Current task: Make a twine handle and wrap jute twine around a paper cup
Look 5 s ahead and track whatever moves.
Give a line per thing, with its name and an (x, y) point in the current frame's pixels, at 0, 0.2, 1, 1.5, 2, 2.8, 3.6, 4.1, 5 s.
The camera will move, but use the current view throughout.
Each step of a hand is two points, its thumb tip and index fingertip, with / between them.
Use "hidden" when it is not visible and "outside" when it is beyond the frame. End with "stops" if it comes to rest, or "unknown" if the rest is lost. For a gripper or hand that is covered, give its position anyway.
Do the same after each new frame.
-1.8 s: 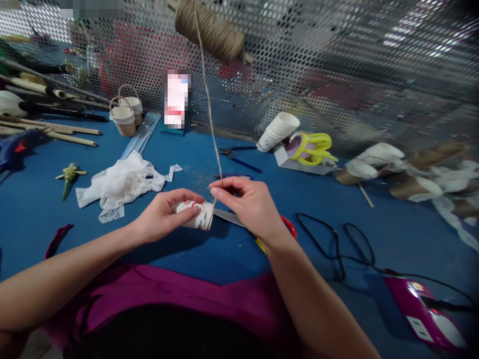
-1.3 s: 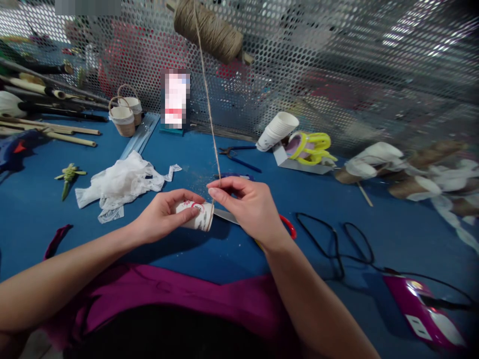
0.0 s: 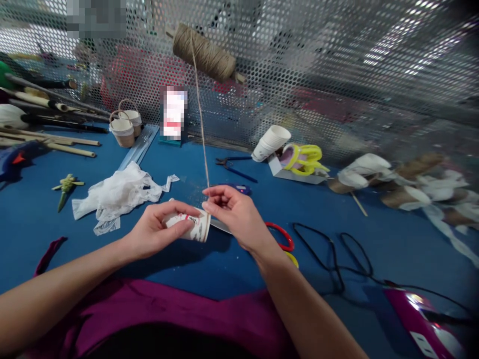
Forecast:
white printed paper cup: (190, 225) (191, 224) (191, 225) (184, 216) (186, 211) (179, 220) (180, 213) (180, 216) (190, 198)
left hand: (191, 221)/(197, 217) (192, 222)/(198, 219) (191, 223)/(197, 221) (185, 208)/(186, 204) (185, 202)/(188, 193) (181, 185)/(188, 198) (190, 210)/(188, 198) (190, 213)/(188, 200) (191, 222)/(200, 205)
right hand: (202, 203)/(203, 194) (205, 202)/(210, 192) (207, 202)/(209, 201) (209, 202)/(201, 202) (211, 198)/(203, 201) (203, 210)/(193, 208) (204, 203)/(195, 201) (203, 210)/(191, 207) (207, 197)/(201, 196)

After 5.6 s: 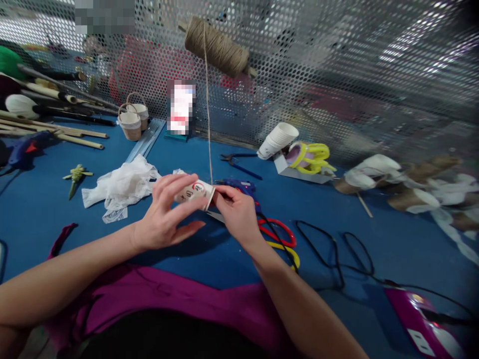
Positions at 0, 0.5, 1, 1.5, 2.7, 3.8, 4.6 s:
white printed paper cup: (194, 192) (185, 206) (186, 204) (193, 211) (198, 221) (195, 215) (190, 212)
jute twine strand: (209, 142) (204, 143) (205, 144) (206, 145) (200, 147) (204, 157) (196, 154)
blue hot glue gun: (243, 187) (243, 187) (243, 187) (243, 187) (243, 187) (243, 187) (254, 171)
left hand: (200, 218)/(208, 202) (191, 189)/(183, 176) (194, 200)/(195, 185) (197, 215)/(201, 203) (203, 221)/(206, 207) (200, 220)/(202, 203) (196, 211)/(198, 201)
right hand: (214, 192)/(206, 190) (209, 201)/(197, 195) (211, 199)/(201, 196) (199, 141)/(198, 150) (208, 224)/(198, 224) (208, 223)/(210, 222) (249, 190)/(250, 185)

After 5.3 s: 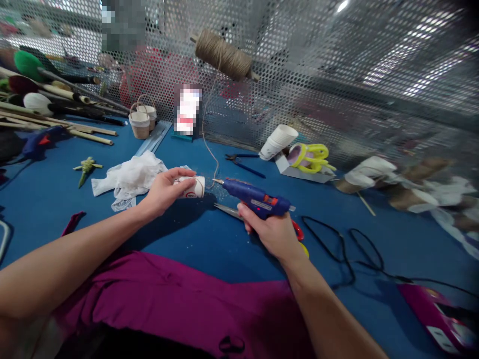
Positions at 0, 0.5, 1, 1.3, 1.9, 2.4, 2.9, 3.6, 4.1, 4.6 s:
blue hot glue gun: (256, 198) (249, 207) (246, 208) (247, 207) (249, 209) (250, 208) stops
left hand: (196, 180)/(195, 176) (197, 183)/(196, 181) (199, 185)/(196, 183) (199, 186)/(197, 184) (200, 187)/(198, 184) stops
right hand: (238, 205)/(244, 221) (233, 212)/(231, 213) (233, 213)/(232, 214) (233, 215)/(231, 215) (234, 216)/(235, 219) (237, 215)/(240, 225) (241, 213)/(242, 222) (241, 213)/(253, 231) (242, 213)/(250, 227) (240, 214)/(242, 222)

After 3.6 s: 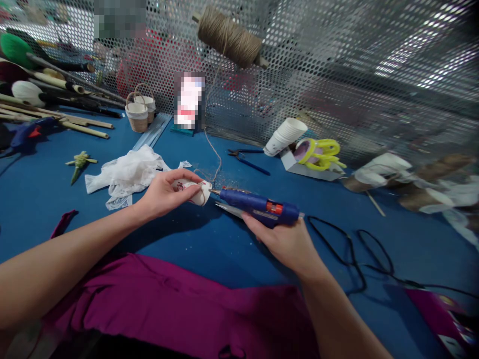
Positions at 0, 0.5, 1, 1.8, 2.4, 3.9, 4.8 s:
right hand: (244, 214)/(257, 234) (245, 214)/(254, 230) (243, 216)/(245, 224) (245, 211)/(248, 223) (243, 213)/(244, 223) stops

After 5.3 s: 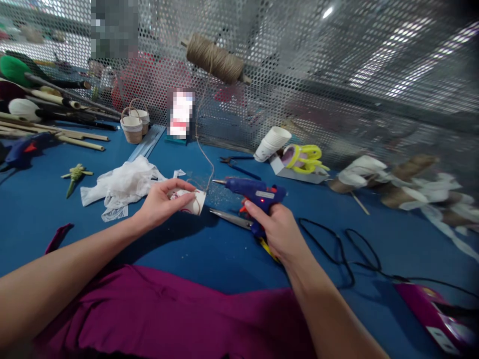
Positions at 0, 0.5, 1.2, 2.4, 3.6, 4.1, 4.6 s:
white printed paper cup: (189, 200) (189, 200) (204, 226) (201, 225) stops
jute twine strand: (200, 148) (200, 146) (206, 156) (203, 172) (206, 170) stops
left hand: (195, 195)/(193, 192) (195, 197)/(193, 193) (205, 235)/(211, 232) (209, 224)/(204, 216) (208, 225)/(202, 219) (208, 221)/(202, 215) (207, 220)/(201, 215)
right hand: (245, 201)/(242, 203) (250, 190)/(257, 200) (218, 207)/(196, 206) (231, 203)/(230, 205) (224, 204)/(223, 207) (218, 205)/(218, 209) (215, 208)/(215, 212)

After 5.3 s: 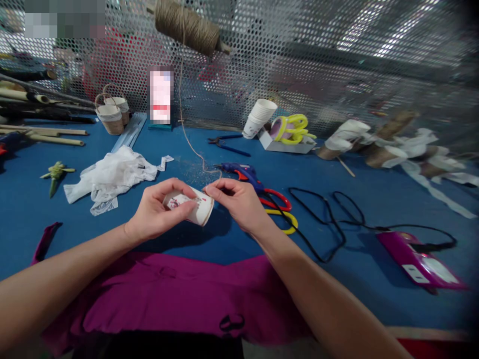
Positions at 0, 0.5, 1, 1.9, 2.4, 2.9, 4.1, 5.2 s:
white printed paper cup: (191, 205) (186, 196) (182, 194) (183, 193) (184, 194) (185, 196) (194, 192) (207, 210)
jute twine strand: (190, 147) (188, 144) (186, 144) (183, 143) (184, 143) (184, 143) (182, 136) (190, 141)
left hand: (195, 205)/(190, 200) (190, 183)/(182, 183) (187, 182)/(182, 179) (187, 183)/(182, 179) (190, 186)/(184, 182) (190, 186)/(184, 179) (197, 203)/(197, 187) (204, 221)/(217, 195)
right hand: (205, 189)/(205, 195) (213, 177)/(213, 179) (200, 199)/(202, 200) (209, 192)/(205, 198) (205, 198)/(206, 204) (207, 198)/(208, 204) (222, 185)/(216, 192) (215, 196)/(210, 194)

